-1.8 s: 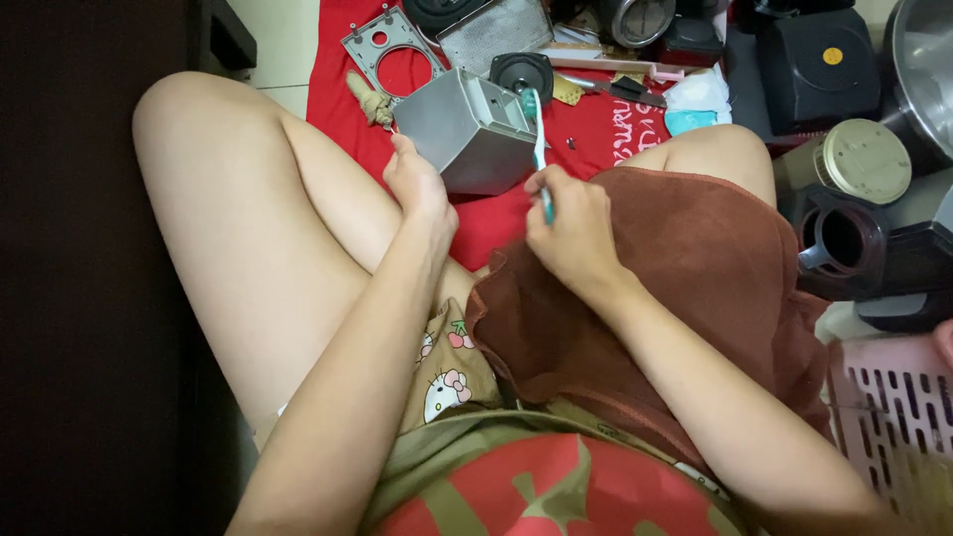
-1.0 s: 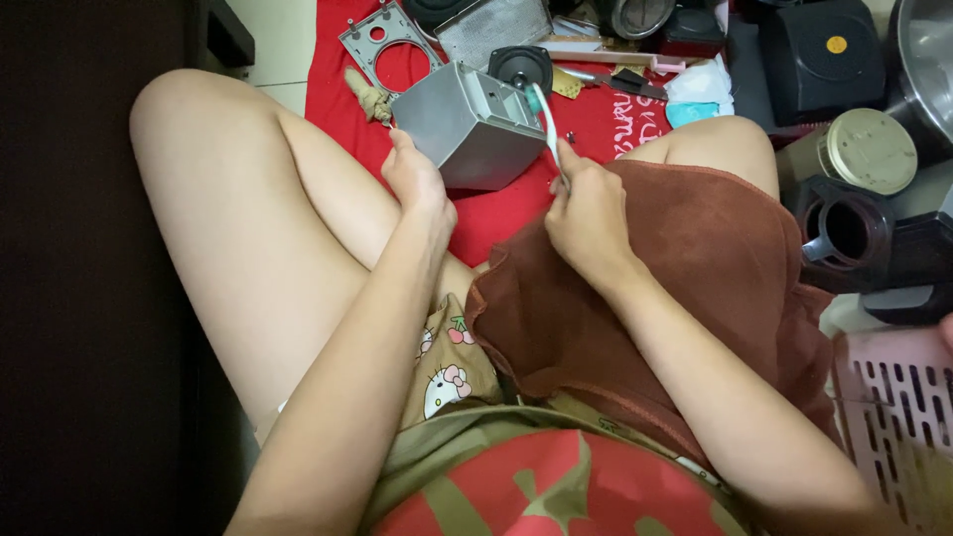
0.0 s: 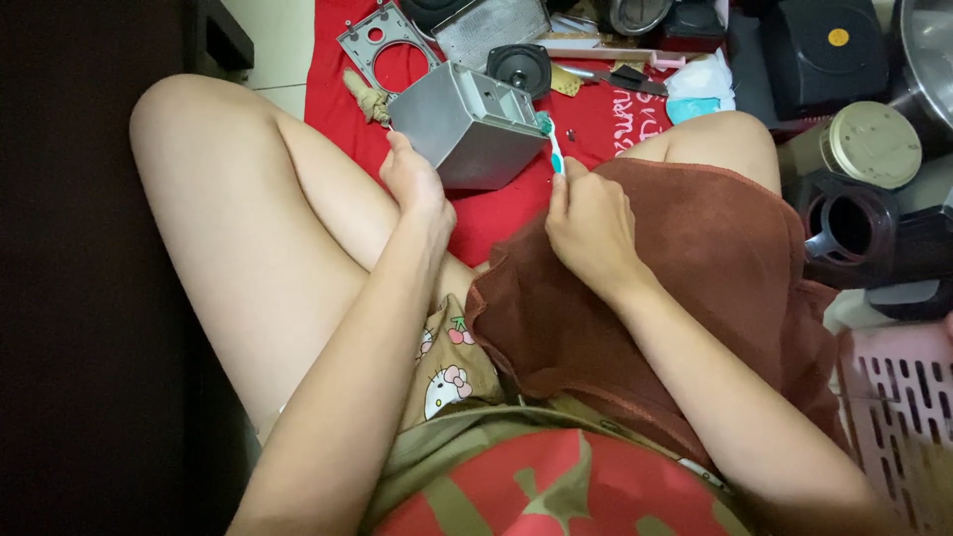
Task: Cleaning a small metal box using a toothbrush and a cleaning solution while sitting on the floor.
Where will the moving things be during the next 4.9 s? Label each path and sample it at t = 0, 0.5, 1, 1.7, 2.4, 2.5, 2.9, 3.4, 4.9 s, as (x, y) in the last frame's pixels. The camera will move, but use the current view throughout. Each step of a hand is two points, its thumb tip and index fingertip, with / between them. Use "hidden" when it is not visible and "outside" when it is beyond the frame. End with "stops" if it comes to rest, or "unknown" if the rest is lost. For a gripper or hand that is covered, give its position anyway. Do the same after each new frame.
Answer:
white and teal toothbrush: (558, 164) (558, 180) (542, 188) (532, 185) (535, 182) (532, 181) (535, 182) (613, 171) (547, 182)
right hand: (558, 183)/(559, 167) (553, 189)/(554, 176) (528, 203)/(521, 180) (535, 171)/(518, 197) (535, 165)/(520, 205) (528, 165)/(516, 205) (531, 168)/(520, 206) (615, 139)/(609, 153) (540, 159)/(522, 191)

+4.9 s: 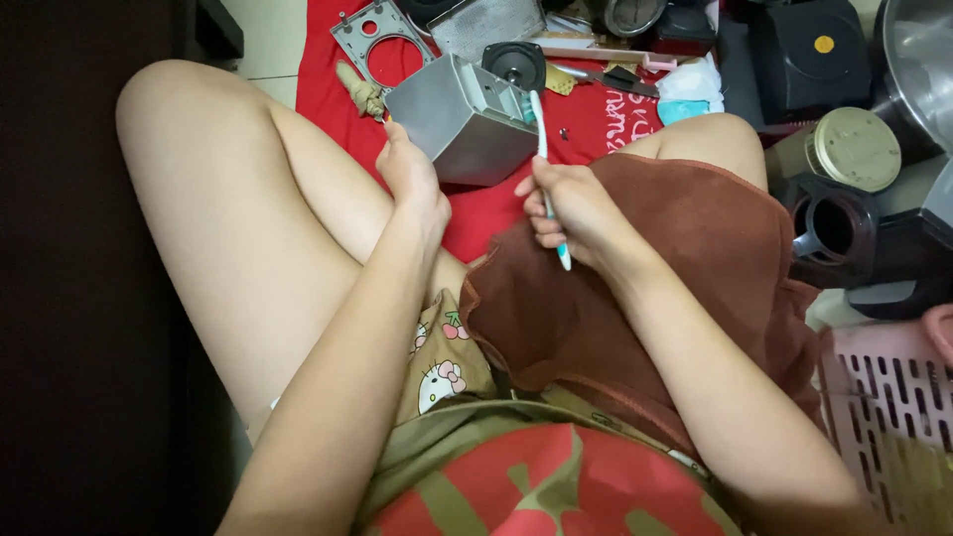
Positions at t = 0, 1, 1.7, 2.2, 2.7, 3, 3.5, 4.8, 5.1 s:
white and teal toothbrush: (546, 179) (550, 178) (540, 183) (539, 181) (540, 181) (536, 179) stops
right hand: (541, 155)/(522, 187) (543, 156)/(527, 185) (531, 161)/(513, 198) (532, 157)/(511, 197) (532, 159)/(516, 198) (527, 159)/(511, 197) (529, 157)/(514, 194) (513, 167)/(502, 204) (513, 170)/(505, 203)

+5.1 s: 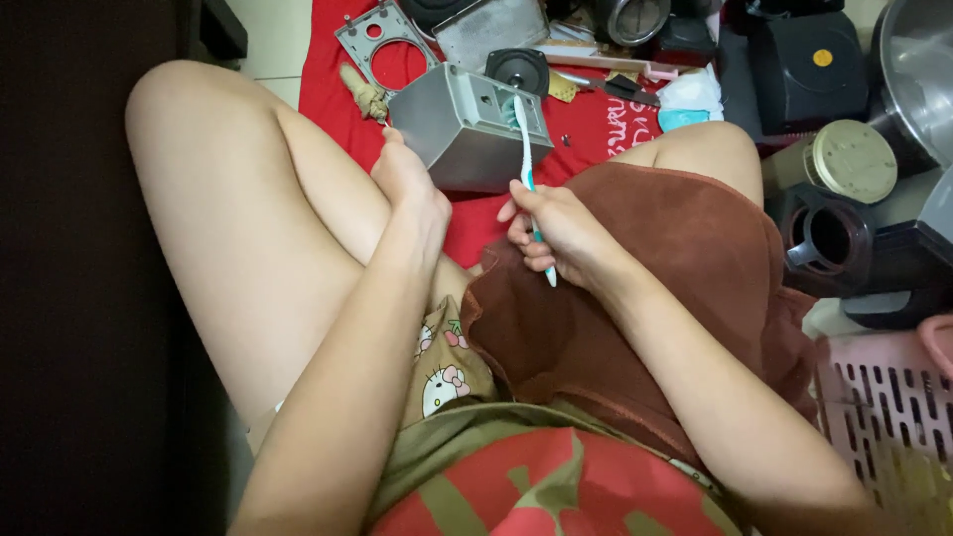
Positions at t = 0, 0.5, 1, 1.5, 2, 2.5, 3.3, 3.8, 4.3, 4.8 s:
white and teal toothbrush: (532, 189) (519, 175) (515, 186) (535, 178) (512, 184) (521, 173) (502, 178) (530, 184) (522, 182) (520, 203)
left hand: (389, 116)/(408, 132) (399, 129)/(417, 140) (398, 129)/(416, 140) (402, 128)/(421, 136) (403, 130)/(426, 137) (403, 126)/(428, 134) (409, 124)/(434, 132) (408, 126)/(435, 134) (406, 124)/(432, 131) (402, 123)/(426, 132)
right hand: (513, 179)/(505, 211) (533, 148)/(504, 211) (520, 165)/(489, 218) (538, 160)/(511, 203) (512, 166)/(492, 219) (521, 157)/(500, 203) (504, 174)/(490, 219) (535, 161)/(504, 207) (527, 161)/(498, 209) (527, 176)/(493, 220)

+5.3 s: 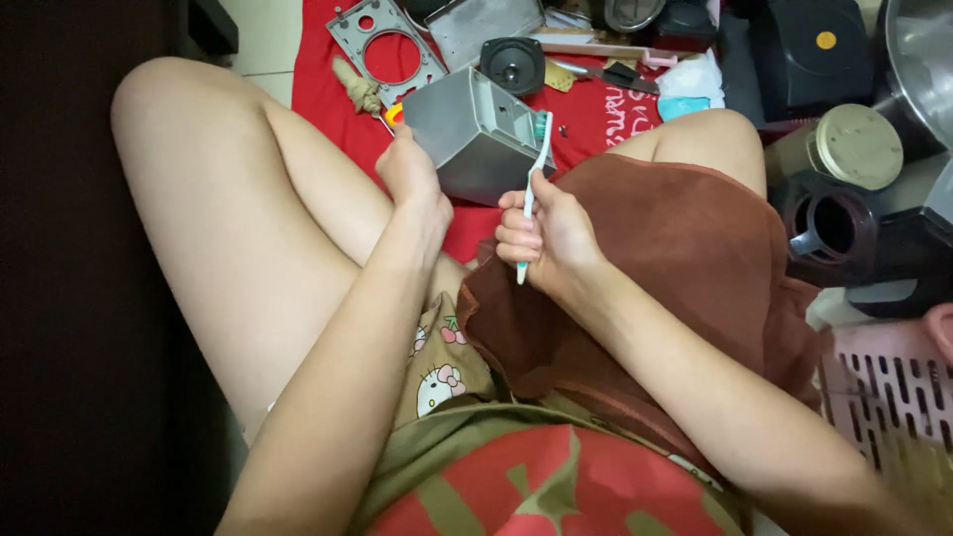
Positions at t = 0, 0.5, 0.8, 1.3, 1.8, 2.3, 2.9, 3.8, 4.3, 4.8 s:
white and teal toothbrush: (530, 195) (538, 198) (542, 197) (536, 199) (521, 208) (530, 201) (548, 186) (515, 206) (511, 226) (530, 196)
right hand: (537, 168)/(504, 202) (545, 172)/(515, 197) (548, 176)/(520, 196) (542, 176)/(513, 198) (527, 182)/(498, 214) (529, 174)/(501, 202) (520, 171)/(512, 182) (471, 221)/(467, 231) (458, 251)/(455, 264) (482, 211)/(476, 221)

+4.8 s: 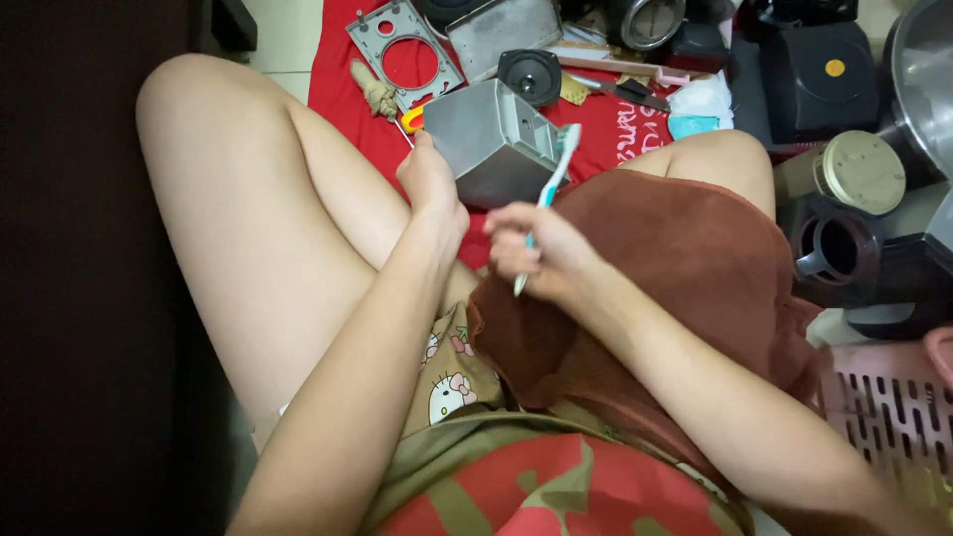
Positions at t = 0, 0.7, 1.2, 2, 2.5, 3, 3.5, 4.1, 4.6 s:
white and teal toothbrush: (545, 205) (517, 231) (563, 178) (576, 178) (550, 188) (534, 220) (542, 195) (522, 214) (525, 186)
right hand: (497, 218)/(490, 227) (467, 256)/(466, 269) (505, 180)/(498, 186) (515, 190)/(524, 207) (498, 215)/(496, 239) (480, 236)/(481, 253) (485, 214)/(481, 236) (478, 240)/(472, 263) (486, 211)/(476, 230)

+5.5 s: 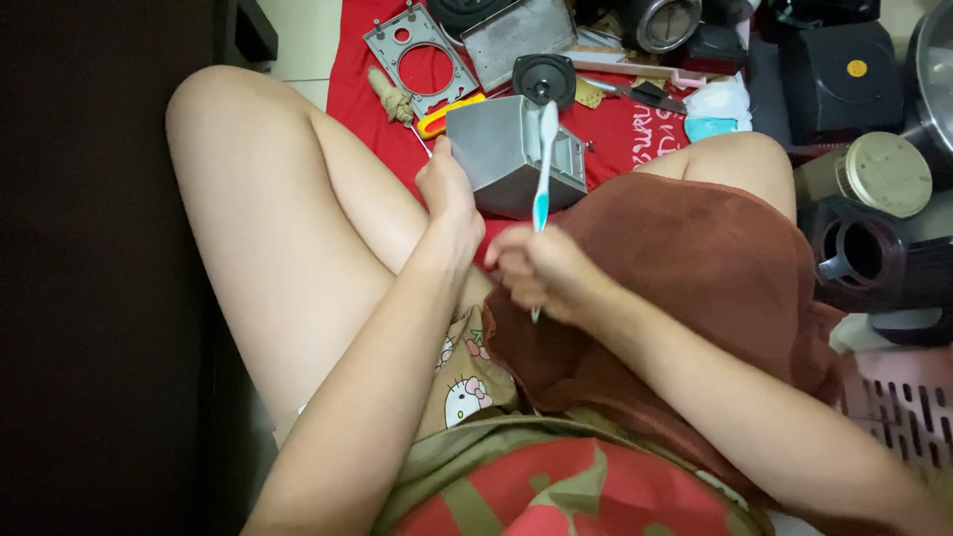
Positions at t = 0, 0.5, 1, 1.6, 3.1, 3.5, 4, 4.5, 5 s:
gray metal speaker box: (514, 156) (514, 157) (511, 156) (511, 154) (535, 123) (502, 124) (506, 136) (504, 137) (526, 138)
white and teal toothbrush: (541, 211) (535, 224) (571, 192) (544, 222) (497, 257) (569, 234) (528, 257) (532, 257) (575, 218)
left hand: (441, 131)/(459, 146) (441, 133)/(459, 147) (440, 133)/(457, 147) (438, 132)/(456, 146) (436, 97)/(466, 87) (419, 95)/(424, 84) (422, 99)/(420, 77) (408, 91)/(422, 73) (422, 84)/(425, 68)
right hand: (502, 240)/(490, 260) (500, 234)/(480, 265) (534, 196)/(518, 217) (501, 237)/(490, 251) (489, 268)/(487, 290) (529, 240)/(514, 249) (508, 259)/(510, 286) (516, 256)/(514, 283) (539, 232)/(541, 262)

